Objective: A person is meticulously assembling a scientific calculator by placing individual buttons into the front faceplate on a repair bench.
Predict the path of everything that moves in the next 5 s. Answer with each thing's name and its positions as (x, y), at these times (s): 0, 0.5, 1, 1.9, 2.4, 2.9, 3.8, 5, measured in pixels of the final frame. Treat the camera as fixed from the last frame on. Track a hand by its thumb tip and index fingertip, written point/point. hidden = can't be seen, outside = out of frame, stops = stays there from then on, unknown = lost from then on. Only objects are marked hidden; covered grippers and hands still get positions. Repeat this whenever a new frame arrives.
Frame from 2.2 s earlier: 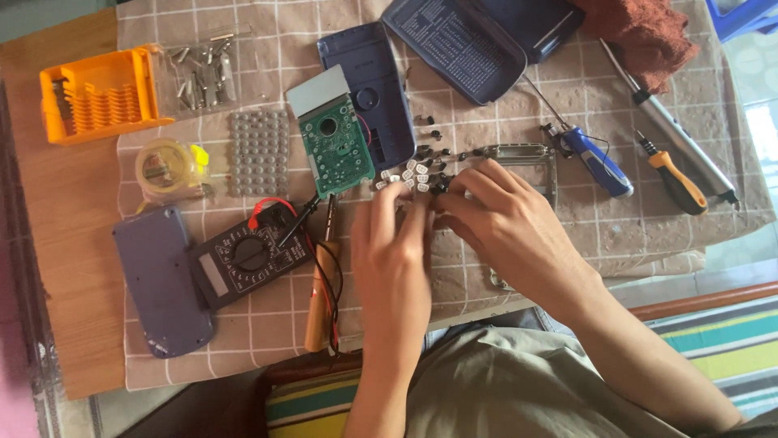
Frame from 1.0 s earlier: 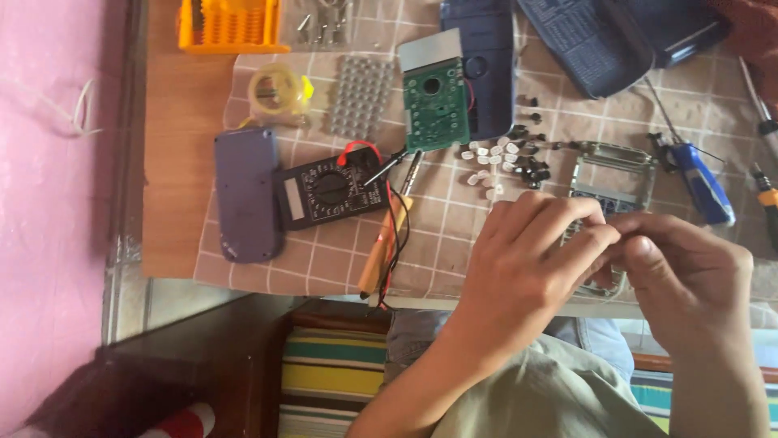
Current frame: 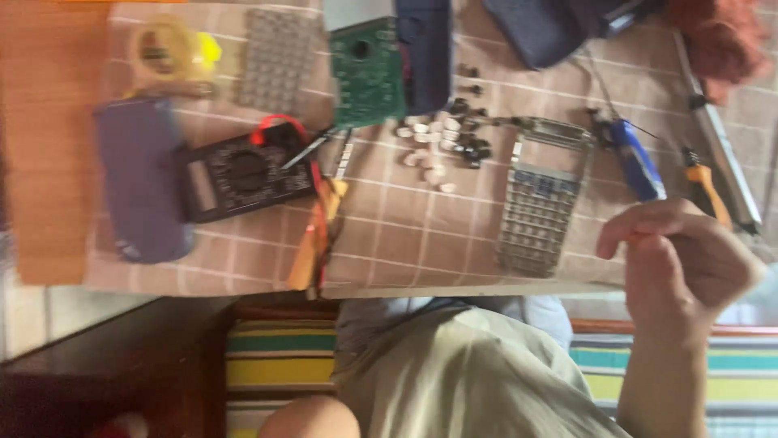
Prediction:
silver scientific calculator with blue back: (143, 180) (138, 192) (69, 259) (225, 189) (232, 190) (251, 164) (259, 161) (259, 161)
small orange calculator button: hidden (647, 219) hidden hidden hidden hidden hidden (617, 236)
right hand: (647, 237)/(641, 229) (659, 224)/(655, 220) (657, 221)/(651, 216) (633, 208)/(626, 210) (615, 216)/(613, 215) (610, 212)/(608, 211) (586, 272)/(591, 258) (610, 240)/(620, 236)

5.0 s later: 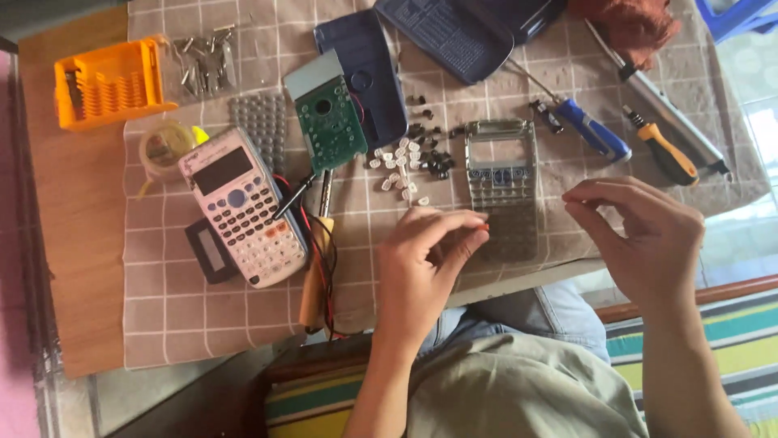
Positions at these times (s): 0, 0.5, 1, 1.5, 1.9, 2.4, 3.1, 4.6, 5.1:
small orange calculator button: (485, 226) (475, 227) (457, 212) (466, 231) (475, 237) (467, 220) (473, 224) hidden (478, 229)
left hand: (483, 234)/(482, 223) (475, 234)/(471, 222) (466, 230)/(452, 222) (485, 243)/(466, 229) (493, 252)/(474, 240) (464, 228)/(466, 209) (481, 233)/(474, 221) (478, 225)/(477, 222) (491, 239)/(472, 231)
right hand: (563, 204)/(570, 198) (545, 192)/(547, 188) (583, 186)/(591, 183) (572, 193)/(586, 185) (564, 202)/(581, 194) (575, 203)/(591, 193) (573, 199)/(585, 193) (560, 208)/(576, 192) (555, 215)/(573, 204)

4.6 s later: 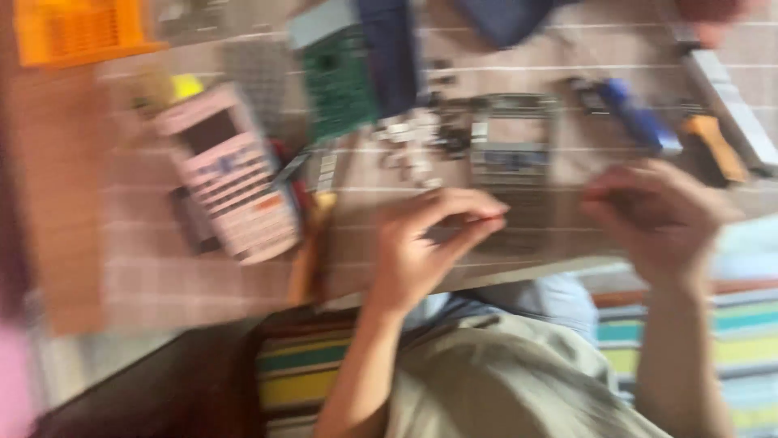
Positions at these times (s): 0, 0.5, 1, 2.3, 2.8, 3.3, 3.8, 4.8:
small orange calculator button: hidden (590, 205) hidden hidden hidden (497, 210) stops
small orange calculator button: hidden (499, 226) (477, 210) (482, 211) (484, 210) (502, 237) hidden hidden
left hand: (501, 222)/(500, 218) (513, 238)/(493, 228) (495, 217)/(483, 199) (496, 220)/(490, 204) (499, 221)/(491, 201) (523, 251)/(505, 234) (509, 234)/(497, 241) (525, 238)/(502, 226)
right hand: (588, 201)/(609, 185) (583, 210)/(606, 201) (586, 212)/(605, 202) (528, 222)/(531, 213) (494, 222)/(501, 214) (530, 233)/(528, 214) (492, 257)/(504, 245) (542, 224)/(554, 223)

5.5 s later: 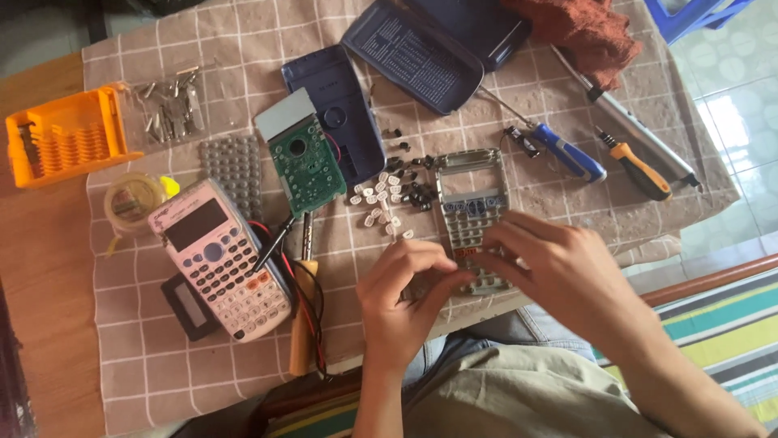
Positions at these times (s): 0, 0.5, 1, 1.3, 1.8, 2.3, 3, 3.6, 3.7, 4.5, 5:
small white calculator button: hidden hidden hidden (403, 237) (450, 231) (501, 224) (515, 244) (529, 241) (536, 249) (542, 244) (525, 263)
left hand: (473, 274)/(456, 269) (453, 263)/(439, 263) (382, 241)/(389, 208) (384, 254)/(387, 234) (378, 266)/(382, 232) (395, 245)/(389, 238) (451, 249)/(449, 236) (465, 256)/(457, 246) (466, 258)/(459, 248) (442, 248)/(461, 240) (447, 245)/(462, 237)
right hand: (474, 261)/(489, 248) (485, 260)/(477, 250) (465, 272)/(456, 258) (422, 267)/(420, 253) (407, 252)/(408, 239) (506, 238)/(500, 227) (524, 257)/(524, 241) (533, 259)/(526, 240) (543, 261)/(532, 246) (539, 264)/(544, 244) (522, 276)/(534, 264)

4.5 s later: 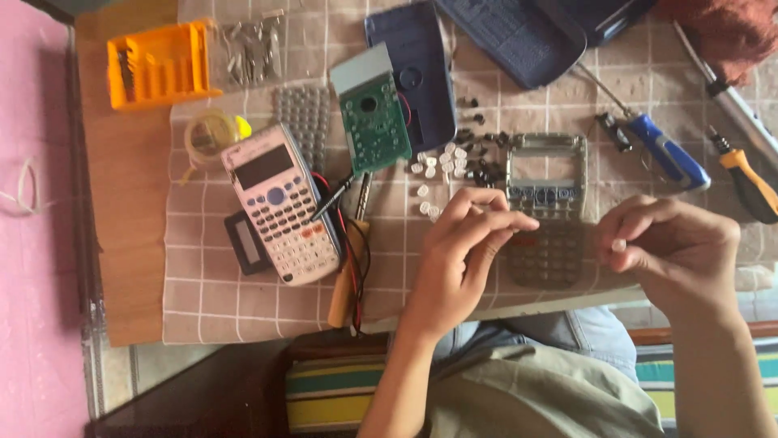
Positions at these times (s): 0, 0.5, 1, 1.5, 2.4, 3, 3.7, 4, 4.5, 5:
small white calculator button: (619, 246) (596, 262) (600, 282) (608, 305) (606, 276) (615, 273) (620, 263) (627, 270) (561, 260) (558, 256)
small white calculator button: hidden hidden (523, 232) (525, 231) (517, 234) (511, 236) (501, 228) (506, 229) (512, 230) (515, 239)
left hand: (508, 230)/(531, 225) (514, 228)/(532, 222) (521, 235)/(535, 224) (522, 232)/(536, 226) (517, 237)/(532, 237) (508, 233)/(517, 234) (499, 229)/(508, 223) (501, 230)/(506, 229) (501, 228)/(512, 230) (510, 229)/(516, 231)
right hand: (611, 266)/(621, 247) (591, 275)/(606, 265) (594, 295)/(603, 289) (611, 318)/(618, 318) (605, 294)/(612, 272) (621, 292)/(613, 269) (620, 282)/(623, 265) (601, 279)/(613, 259) (550, 274)/(560, 258) (551, 264)/(557, 248)

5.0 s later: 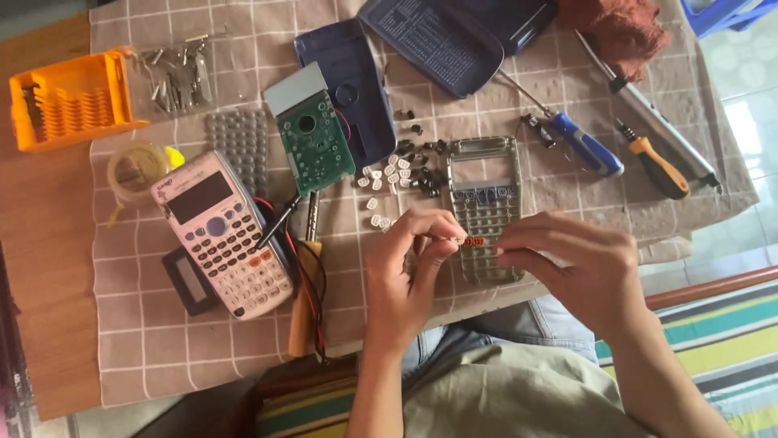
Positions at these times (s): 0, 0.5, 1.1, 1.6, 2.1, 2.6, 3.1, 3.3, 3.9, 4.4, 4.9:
small white calculator button: (500, 252) hidden hidden (505, 250) (510, 259) (518, 248) (527, 240) (529, 242) (519, 249) (513, 247) (513, 252)
left hand: (451, 232)/(456, 234) (454, 233)/(457, 235) (452, 230)/(456, 232) (450, 234)/(456, 234) (450, 245)/(455, 236) (456, 248)/(460, 241) (451, 243)/(455, 230) (452, 242)/(456, 231) (458, 237)/(458, 223) stops
right hand: (494, 260)/(497, 244) (483, 254)/(477, 250) (486, 253)/(481, 246) (512, 252)/(511, 244) (515, 260)/(508, 251) (523, 250)/(516, 245) (527, 246)/(531, 235) (529, 245)/(532, 240) (518, 250)/(520, 240) (517, 251)/(519, 245) (518, 255)/(520, 238)

